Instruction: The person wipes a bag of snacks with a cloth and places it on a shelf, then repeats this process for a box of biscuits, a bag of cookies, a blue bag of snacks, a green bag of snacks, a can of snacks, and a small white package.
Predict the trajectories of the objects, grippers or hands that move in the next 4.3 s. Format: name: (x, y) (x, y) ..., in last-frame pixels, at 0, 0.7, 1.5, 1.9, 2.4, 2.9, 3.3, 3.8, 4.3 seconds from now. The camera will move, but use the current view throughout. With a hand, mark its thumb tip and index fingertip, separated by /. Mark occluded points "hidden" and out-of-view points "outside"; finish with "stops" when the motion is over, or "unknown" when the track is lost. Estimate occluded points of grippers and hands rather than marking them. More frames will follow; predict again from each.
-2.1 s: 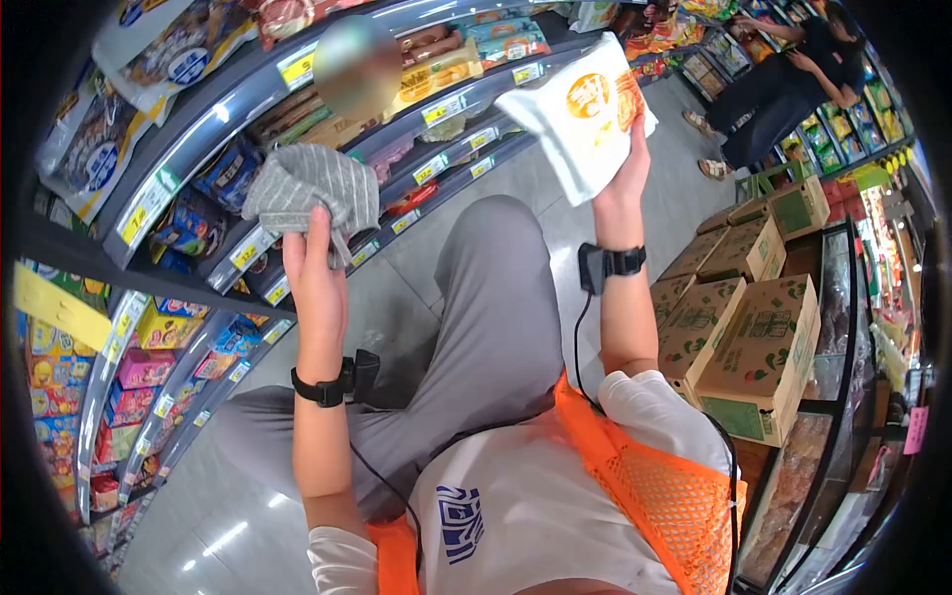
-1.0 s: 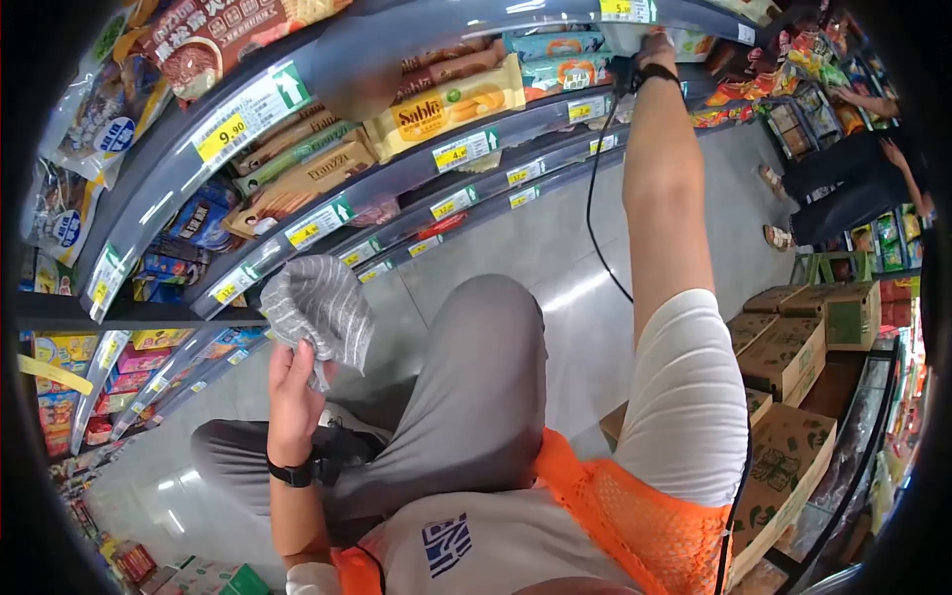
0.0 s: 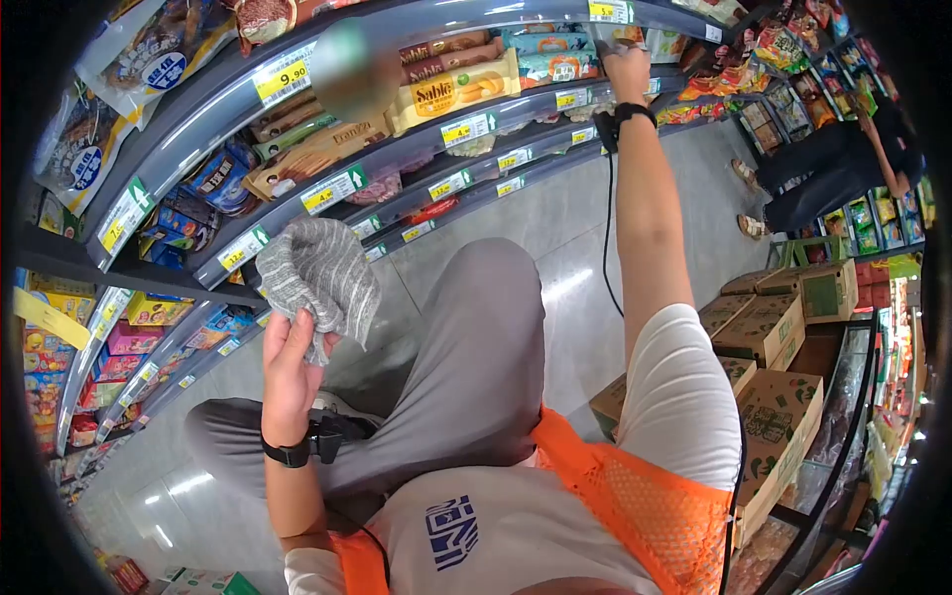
gray striped cloth: (318, 280) (302, 294) (339, 494) (328, 520) (120, 456) (171, 389) (179, 418) (128, 435) (134, 453)
teal and orange snack pack: (559, 67) (556, 65) hidden hidden (172, 321) (225, 276) (242, 281) (215, 354) (272, 324)
left hand: (298, 310)/(309, 284) (283, 323)/(295, 294) (358, 563)/(340, 547) (345, 583)/(354, 574) (133, 488)/(100, 447) (157, 386)/(140, 366) (85, 375)/(91, 353) (99, 423)/(75, 381) (80, 423)/(67, 357)
right hand: (605, 45)/(626, 47) (601, 49)/(608, 54) (652, 136)/(653, 128) (612, 131)/(609, 119) (188, 265)/(201, 182) (210, 338)/(195, 267) (220, 251)/(231, 187) (172, 333)/(182, 191) (237, 297)/(247, 213)

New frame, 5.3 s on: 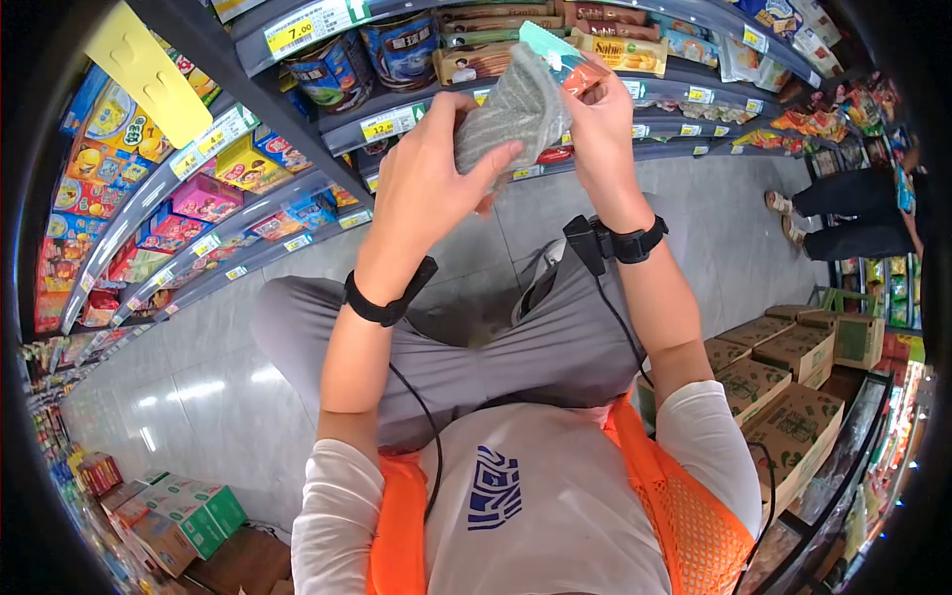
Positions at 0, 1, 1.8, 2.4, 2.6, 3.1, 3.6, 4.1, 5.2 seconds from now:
gray striped cloth: (513, 116) (459, 121) (489, 156) (507, 150) (538, 152) (515, 163) (530, 112) (536, 132) (539, 212)
teal and orange snack pack: (550, 71) (495, 156) (532, 103) (540, 95) (579, 76) (593, 92) hidden hidden (707, 57)
left hand: (513, 152)/(479, 121) (455, 113)/(434, 95) (503, 152)/(477, 67) (534, 180)/(527, 123) (544, 200)/(544, 129) (497, 204)/(501, 175) (541, 160)/(529, 127) (543, 147)/(533, 128) (547, 203)/(545, 193)
right hand: (541, 78)/(556, 54) (492, 116)/(505, 84) (496, 117)/(504, 90) (569, 68)/(549, 107) (611, 56)/(585, 94) (646, 57)/(612, 72) (579, 94)/(557, 78) (594, 69)/(569, 68) (748, 70)/(739, 66)

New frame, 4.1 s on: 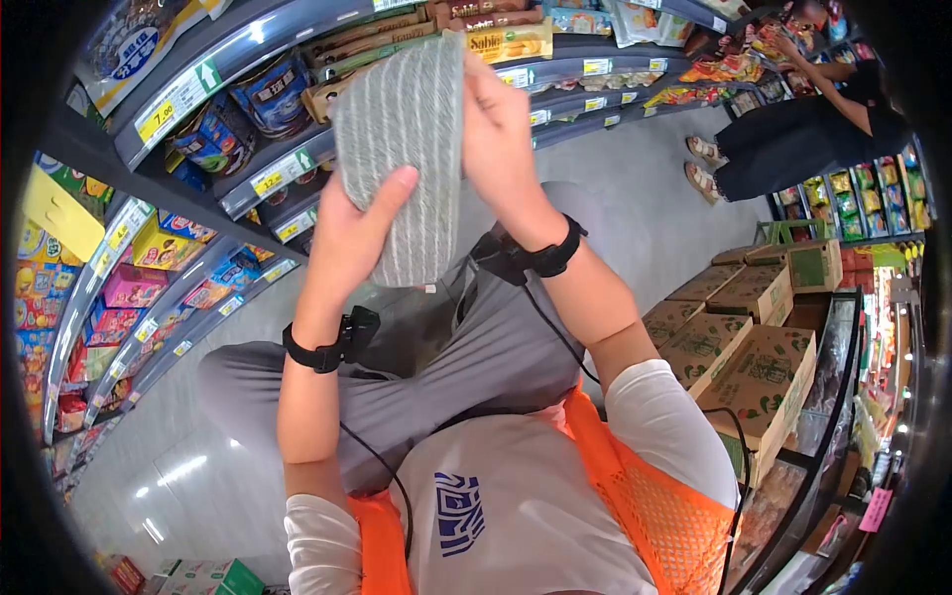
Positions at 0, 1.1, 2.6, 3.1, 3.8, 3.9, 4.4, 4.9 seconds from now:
gray striped cloth: (402, 156) (433, 233) (364, 205) (345, 210) (386, 106) (392, 121) (323, 228) (198, 255)
yellow Sable cookie pack: (506, 43) (506, 43) (498, 43) (501, 46) (475, 39) (456, 46) (435, 97) (236, 201)
tan Franzzi biscuit pack: (324, 98) (324, 98) (324, 98) (324, 98) (378, 67) (372, 72) (328, 109) (328, 109)
left hand: (408, 172)/(401, 152) (438, 222)/(437, 211) (306, 198)/(330, 168) (288, 190)/(316, 169) (358, 84)/(374, 83) (365, 93)/(378, 95) (265, 178)/(302, 155) (211, 240)/(168, 195)
right hand: (446, 74)/(421, 80) (644, 30)/(635, 28) (524, 54)/(539, 19) (537, 45)/(532, 14) (492, 79)/(514, 55) (477, 87)/(492, 62) (484, 156)/(479, 120) (305, 281)/(285, 215)

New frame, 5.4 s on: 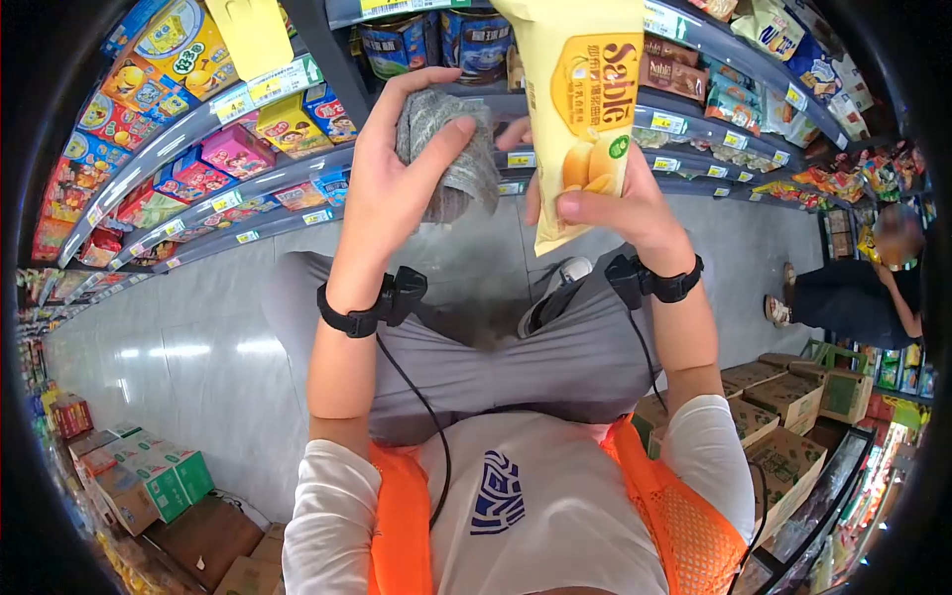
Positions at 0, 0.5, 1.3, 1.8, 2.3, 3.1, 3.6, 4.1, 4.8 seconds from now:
gray striped cloth: (449, 149) (460, 153) (353, 141) (526, 158) (480, 157) (519, 147) (427, 157) (436, 123) (385, 84)
yellow Sable cookie pack: (583, 104) (523, 131) (531, 126) (543, 147) (554, 167) (569, 185) (537, 152) (514, 106) (628, 98)
left hand: (484, 137)/(454, 76) (466, 119)/(457, 101) (270, 89)/(316, 66) (513, 222)/(527, 180) (465, 184)/(488, 133) (489, 170)/(522, 129) (453, 163)/(454, 102) (390, 87)/(417, 69) (373, 87)/(396, 73)
right hand: (554, 202)/(533, 135) (543, 225)/(512, 186) (548, 182)/(555, 137) (563, 194)/(553, 157) (568, 177)/(555, 145) (572, 175)/(565, 163) (581, 165)/(598, 134) (545, 151)/(569, 109) (631, 139)/(642, 115)

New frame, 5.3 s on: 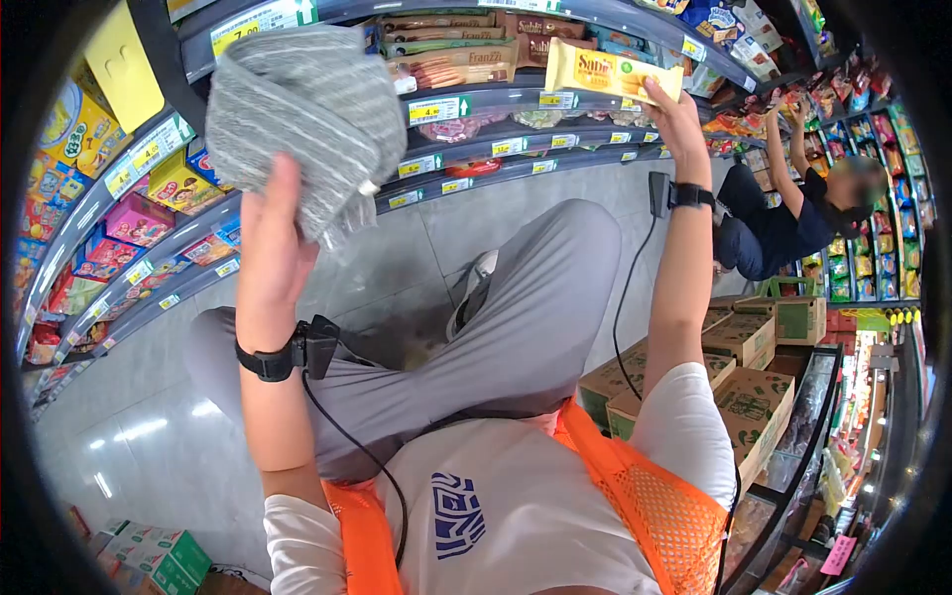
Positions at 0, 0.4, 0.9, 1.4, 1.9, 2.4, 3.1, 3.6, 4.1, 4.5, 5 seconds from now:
gray striped cloth: (305, 126) (442, 196) (455, 196) (461, 203) (488, 249) (450, 200) (360, 204) (293, 232) (287, 221) (287, 207) (277, 184)
yellow Sable cookie pack: (614, 73) (567, 65) (568, 53) (558, 63) stops
left hand: (273, 158)/(295, 131) (434, 241)/(441, 191) (450, 235)/(458, 192) (458, 238)/(467, 202) (481, 288)/(487, 261) (430, 208)/(445, 160) (305, 188)/(315, 183) (267, 183)/(286, 180) (262, 179)/(279, 176) (262, 168)/(276, 159) (246, 154)/(266, 143)
right hand: (650, 82)/(644, 77) (589, 70)/(599, 66) (603, 55)/(607, 51) (575, 79)/(607, 62) (577, 87)/(595, 64) (481, 205)/(476, 143) (341, 110)/(340, 135) (312, 66)/(355, 12) (333, 40)/(352, 23) (369, 13)/(368, 2) (312, 67)/(333, 29)

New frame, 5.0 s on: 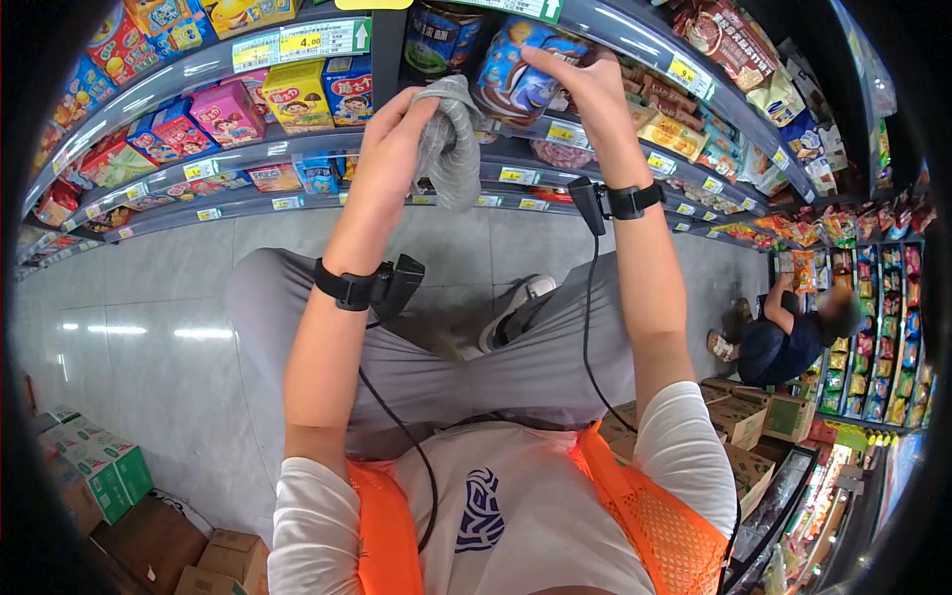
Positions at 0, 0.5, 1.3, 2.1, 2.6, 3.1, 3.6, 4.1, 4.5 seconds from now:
gray striped cloth: (449, 141) (460, 159) (544, 234) (607, 156) (597, 149) (560, 164) (503, 146) (524, 133) (555, 258)
snack can with blue label: (528, 73) (519, 93) (652, 160) (584, 207) (554, 228) (603, 170) (547, 170) (572, 183) (581, 168)
left hand: (432, 97)/(452, 98) (432, 107)/(454, 102) (527, 138)/(551, 139) (591, 249)/(601, 234) (597, 186)/(621, 137) (579, 177)/(558, 122) (498, 120)/(525, 118) (527, 124)/(545, 127) (543, 146)/(570, 161)
right hand: (531, 56)/(547, 30) (503, 115)/(554, 43) (640, 230)/(642, 122) (635, 156)/(596, 132) (582, 174)/(553, 151) (632, 164)/(606, 139) (578, 152)/(591, 120) (590, 181)/(586, 146) (630, 149)/(599, 124)

